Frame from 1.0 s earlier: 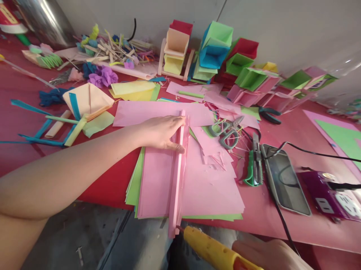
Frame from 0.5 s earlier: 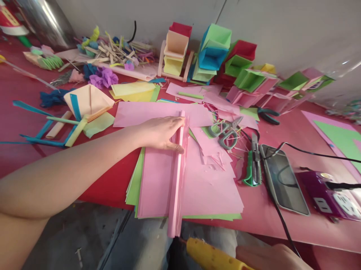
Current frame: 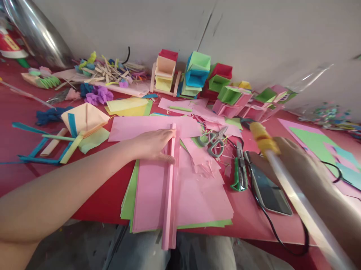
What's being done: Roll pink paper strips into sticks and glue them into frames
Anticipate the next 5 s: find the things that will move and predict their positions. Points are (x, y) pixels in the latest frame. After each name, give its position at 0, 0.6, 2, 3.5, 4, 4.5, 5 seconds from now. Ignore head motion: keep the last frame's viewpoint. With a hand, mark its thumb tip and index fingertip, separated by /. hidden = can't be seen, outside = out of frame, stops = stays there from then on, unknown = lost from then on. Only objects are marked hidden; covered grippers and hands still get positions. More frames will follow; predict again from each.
rolled pink paper stick: (171, 180) (170, 184) (169, 191) (177, 154) stops
yellow hot glue gun: (264, 140) (237, 137) (239, 142) stops
left hand: (177, 163)/(177, 135) (170, 167)/(175, 137) (151, 158)/(153, 158) (141, 154)/(148, 161) (142, 153)/(150, 156) (145, 150)/(153, 155) (149, 149)/(152, 155)
right hand: (256, 160)/(264, 152) (242, 138)/(243, 131) (210, 176)/(209, 176) (210, 157)/(204, 166) (214, 157)/(203, 162) (206, 158)/(201, 164) (208, 156)/(199, 161)

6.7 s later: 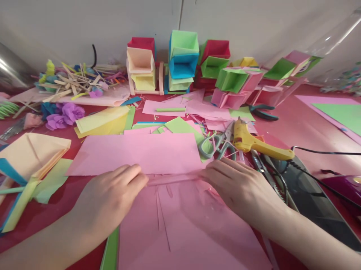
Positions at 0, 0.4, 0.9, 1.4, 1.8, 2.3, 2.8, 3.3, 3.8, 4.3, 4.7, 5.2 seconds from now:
rolled pink paper stick: (178, 178) (178, 180) (174, 181) (176, 180) (177, 179) (185, 180) (174, 206) (120, 232) (125, 220) (121, 218) (139, 211) (142, 208)
left hand: (133, 180)/(143, 183) (146, 186)/(155, 186) (153, 182)/(156, 186) (149, 184)/(158, 185) (148, 203)/(169, 183) (173, 183)/(180, 183) (159, 206)/(165, 212) (188, 208)/(184, 219) (181, 199)/(180, 211) (179, 195)/(180, 199) (185, 217)/(201, 205) (188, 226)/(198, 210)
right hand: (211, 174)/(204, 180) (205, 180)/(193, 180) (193, 175)/(185, 178) (200, 175)/(194, 181) (209, 196)/(194, 186) (225, 170)/(221, 176) (222, 198)/(215, 205) (220, 210)/(211, 209) (218, 200)/(218, 201) (216, 189)/(218, 196) (215, 190)/(220, 193) (242, 223)/(217, 206)

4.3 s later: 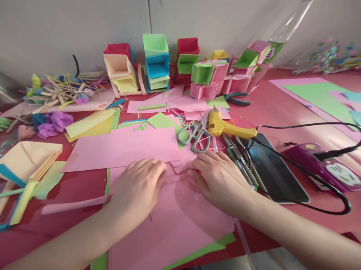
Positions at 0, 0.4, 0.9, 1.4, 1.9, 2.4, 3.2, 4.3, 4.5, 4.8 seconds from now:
rolled pink paper stick: (110, 199) (125, 192) (128, 190) (121, 192) (112, 136) (122, 139) (133, 171) (166, 174) (131, 155) (125, 160)
left hand: (160, 177)/(162, 180) (164, 192)/(180, 183) (167, 199)/(178, 188) (169, 199)/(179, 183) (171, 223)/(183, 202) (136, 155)/(147, 165) (119, 145)/(132, 141) (158, 192)/(166, 164) (126, 167)/(146, 148) (124, 152)/(138, 161)
right hand: (191, 168)/(195, 174) (191, 169)/(196, 171) (207, 189)/(193, 182) (193, 168)/(190, 172) (192, 172)/(196, 175) (142, 149)/(148, 144) (140, 180)/(155, 194) (149, 154)/(150, 165) (140, 173)/(133, 164) (127, 181)/(124, 176)

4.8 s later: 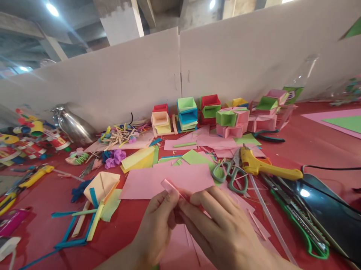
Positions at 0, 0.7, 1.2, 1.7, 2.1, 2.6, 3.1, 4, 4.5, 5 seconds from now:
rolled pink paper stick: (182, 196) (187, 203) (186, 199) (182, 194) (211, 217) (210, 234) (206, 237) (226, 196) (229, 192) (217, 183)
left hand: (179, 190)/(190, 198) (176, 187)/(181, 205) (177, 192)/(183, 197) (176, 189)/(182, 191) (182, 189)/(187, 191) (179, 187)/(183, 192) (182, 189)/(184, 184) (198, 159)/(209, 164) (192, 138)/(201, 142) (195, 133)/(201, 134)
right hand: (189, 214)/(182, 210) (187, 203)/(181, 210) (188, 200)/(183, 209) (189, 206)/(186, 211) (190, 204)/(185, 207) (189, 208)/(195, 224) (190, 217)/(201, 229) (204, 173)/(203, 189) (207, 165)/(207, 180) (192, 139)/(192, 154)

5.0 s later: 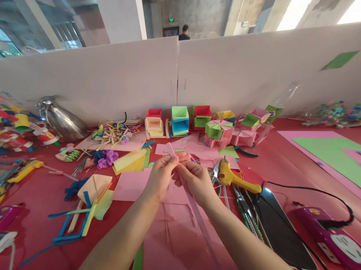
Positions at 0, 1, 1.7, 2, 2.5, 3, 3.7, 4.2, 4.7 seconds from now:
rolled pink paper stick: (192, 201) (169, 184) (170, 189) (186, 166) (190, 167) (172, 160) (199, 151) (193, 156) (167, 169)
left hand: (181, 155)/(186, 154) (154, 148)/(157, 148) (144, 144)/(145, 143) (150, 150)/(170, 154) (166, 168)/(175, 178) (171, 173)/(176, 183) (181, 182)/(174, 192) (179, 179)/(179, 193) (170, 171)/(173, 174)
right hand: (177, 161)/(176, 172) (170, 186)/(172, 197) (184, 193)/(169, 206) (188, 179)/(185, 181) (189, 179)/(185, 174) (182, 191)/(180, 190) (191, 178)/(196, 188) (187, 181)/(194, 191) (179, 213)/(176, 194)

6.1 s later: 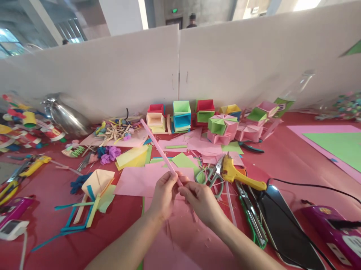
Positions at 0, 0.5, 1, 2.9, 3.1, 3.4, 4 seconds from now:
rolled pink paper stick: (171, 170) (185, 171) (194, 186) (157, 174) (159, 173) (161, 174) (160, 171)
yellow hot glue gun: (238, 176) (238, 176) (238, 176) hidden (188, 192) (188, 190) (186, 197)
left hand: (177, 171)/(179, 174) (188, 181)/(194, 192) (196, 188)/(203, 198) (153, 159)/(160, 156) (156, 161)/(163, 158) (159, 162)/(166, 161) (157, 161)/(165, 159)
right hand: (180, 190)/(187, 201) (192, 174)/(187, 172) (194, 174)/(196, 186) unknown

